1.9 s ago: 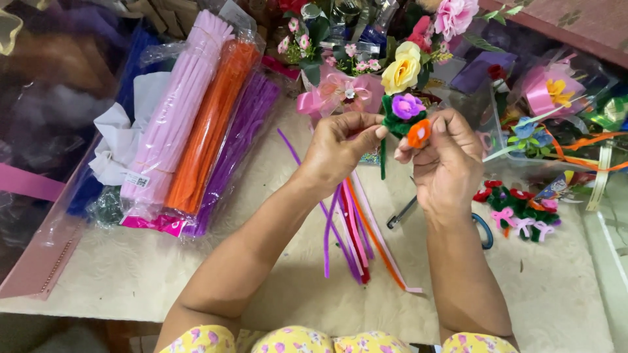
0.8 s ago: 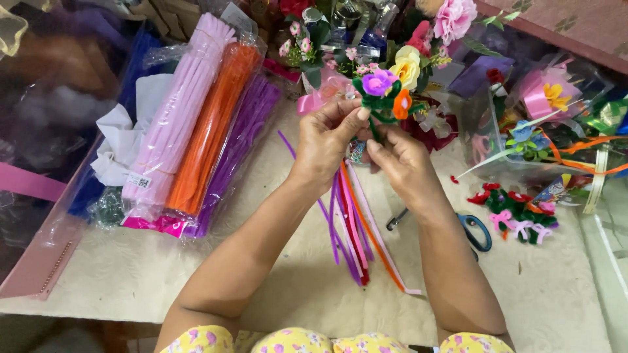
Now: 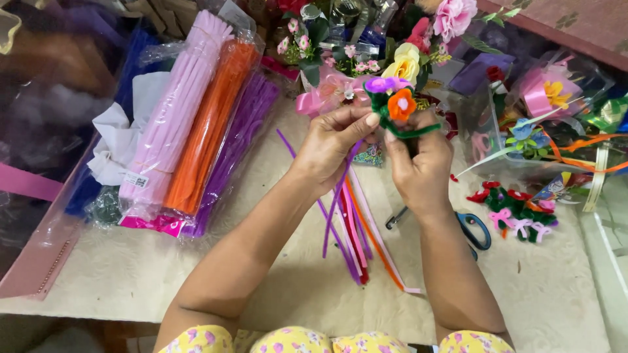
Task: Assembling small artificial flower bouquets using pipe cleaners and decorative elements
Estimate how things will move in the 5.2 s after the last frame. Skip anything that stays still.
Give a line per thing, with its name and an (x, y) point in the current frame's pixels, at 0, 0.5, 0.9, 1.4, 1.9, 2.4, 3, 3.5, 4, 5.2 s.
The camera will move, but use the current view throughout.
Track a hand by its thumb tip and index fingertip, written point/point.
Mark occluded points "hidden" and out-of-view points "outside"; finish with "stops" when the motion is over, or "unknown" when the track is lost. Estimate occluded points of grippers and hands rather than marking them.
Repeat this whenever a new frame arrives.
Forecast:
pipe cleaner flower bouquet: (388, 112) (387, 104) (401, 111) (409, 110) (398, 108) (393, 108) (396, 112) (394, 113) (393, 113) (387, 103)
left hand: (378, 116)/(379, 112) (376, 114)/(380, 112) (386, 132)/(395, 120) (388, 134)/(397, 121) (376, 120)/(384, 128) (375, 113)/(381, 132) (383, 121)/(385, 133) (374, 126)/(377, 140) (376, 131)/(375, 142) (377, 114)/(381, 116)
right hand: (395, 130)/(397, 130) (394, 132)/(387, 122) (397, 130)/(395, 126) (409, 129)/(400, 124) (399, 129)/(398, 126) (398, 125)/(395, 134) (398, 127)/(398, 124) (395, 130)/(398, 132) (389, 132)/(390, 138) (400, 126)/(392, 113)

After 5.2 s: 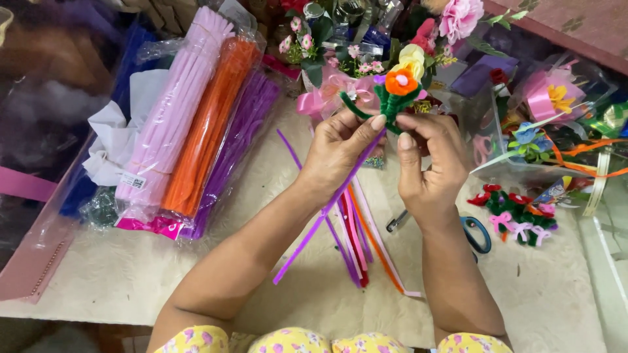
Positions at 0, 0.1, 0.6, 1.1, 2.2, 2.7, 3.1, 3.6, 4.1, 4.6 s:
pipe cleaner flower bouquet: (392, 106) (393, 107) (392, 113) (396, 119) (402, 112) (406, 115) (401, 116) (398, 117) (397, 112) (405, 119)
left hand: (382, 117)/(385, 118) (384, 119)/(386, 117) (387, 125)/(388, 123) (392, 133)/(391, 128) (393, 133)/(393, 121) (387, 132)/(392, 119) (380, 130)/(383, 132) (373, 121)/(376, 135) (374, 120)/(378, 128) (385, 130)/(385, 131)
right hand: (406, 130)/(398, 117) (406, 131)/(398, 118) (402, 129)/(402, 123) (412, 130)/(408, 136) (403, 132)/(404, 130) (407, 133)/(397, 138) (400, 135)/(396, 136) (398, 136)/(391, 148) (396, 133)/(394, 140) (401, 135)/(395, 144)

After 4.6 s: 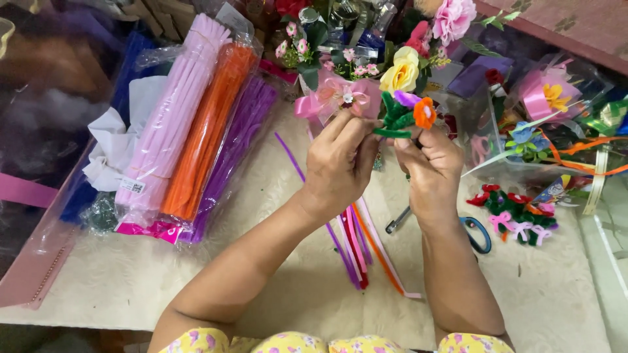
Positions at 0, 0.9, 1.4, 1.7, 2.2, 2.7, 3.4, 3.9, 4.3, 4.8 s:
pipe cleaner flower bouquet: (400, 120) (398, 112) (404, 116) (398, 117) (379, 119) (388, 113) (389, 110) (392, 113) (393, 119) (383, 119)
left hand: (380, 131)/(381, 132) (374, 130)/(376, 126) (377, 126)/(376, 127) (377, 124)/(380, 122) (373, 125)/(371, 119) (387, 133)/(384, 113) (381, 128)/(388, 118) (389, 130)/(397, 118) (388, 136)/(393, 122) (383, 130)/(392, 127)
right hand: (397, 136)/(391, 145) (397, 126)/(390, 136) (392, 130)/(392, 129) (397, 132)/(394, 126) (384, 137)/(385, 140) (395, 125)/(394, 128) (395, 127)/(385, 135) (397, 130)/(390, 136) (404, 127)/(398, 136) (385, 135)/(388, 141)

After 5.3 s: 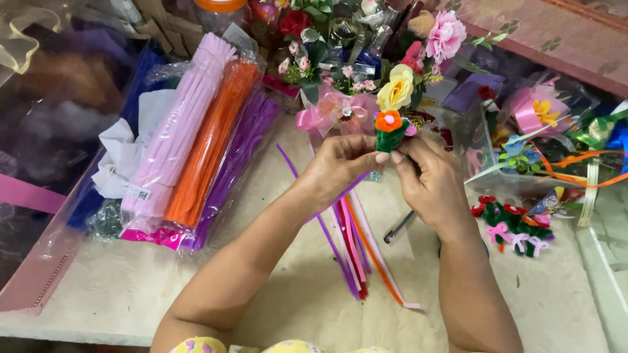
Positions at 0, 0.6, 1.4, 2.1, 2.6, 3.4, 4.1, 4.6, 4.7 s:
pipe cleaner flower bouquet: (389, 136) (385, 141) (390, 143) (395, 155) (389, 147) (385, 150) (384, 145) (382, 140) (387, 148)
right hand: (392, 149)/(395, 157) (400, 162)/(401, 163) (392, 164)/(390, 167) (397, 169)/(386, 167) (396, 171)/(388, 175) (397, 171)/(399, 165) (426, 160)/(435, 154) (398, 165)/(402, 145) (401, 164)/(405, 155)

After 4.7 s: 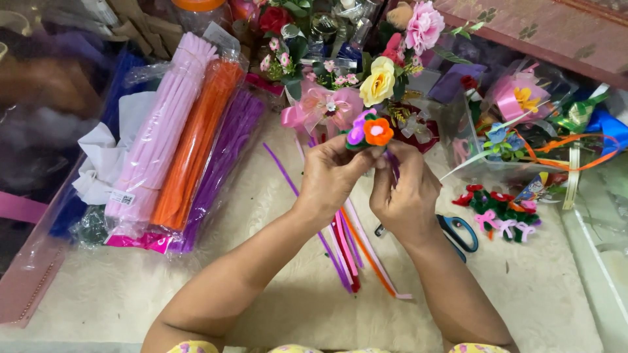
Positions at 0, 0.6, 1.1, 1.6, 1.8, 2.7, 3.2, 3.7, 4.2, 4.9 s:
pipe cleaner flower bouquet: (369, 137) (376, 142) (376, 147) (381, 143) (379, 144) (383, 141) (381, 135) (374, 136) (356, 130) (369, 139)
left hand: (385, 152)/(382, 142) (384, 158)/(376, 155) (370, 159)/(367, 159) (376, 162)/(372, 158) (374, 158)/(368, 160) (373, 152)/(368, 159) (376, 152)/(369, 150) (370, 157)/(373, 145) (364, 143)/(362, 138) (372, 152)/(370, 145)
right hand: (383, 153)/(387, 144) (391, 157)/(393, 155) (390, 165)/(386, 169) (389, 164)/(385, 156) (389, 161)/(388, 159) (384, 158)/(393, 152) (399, 144)/(391, 143) (397, 145)/(390, 144) (378, 152)/(376, 147) (373, 163)/(383, 144)

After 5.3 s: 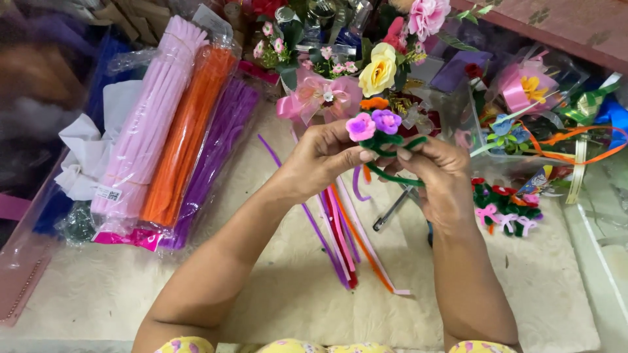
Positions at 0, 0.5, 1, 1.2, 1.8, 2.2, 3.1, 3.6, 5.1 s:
pipe cleaner flower bouquet: (376, 137) (361, 118) (382, 131) (388, 133) (373, 120) (378, 127) (380, 137) (391, 127) (377, 127)
left hand: (385, 154)/(392, 138) (364, 129)/(370, 126) (376, 151)/(384, 142) (390, 164)/(392, 141) (361, 141)/(363, 121) (353, 138)/(363, 131) (363, 147)/(369, 131) (379, 153)/(376, 129) (362, 137)/(351, 127)
right hand: (394, 154)/(394, 160) (389, 149)/(409, 119) (389, 155)/(387, 147) (397, 150)/(396, 147) (376, 143)/(374, 134) (383, 142)/(381, 147) (377, 149)/(376, 162) (382, 139)/(379, 143) (381, 141)/(376, 150)

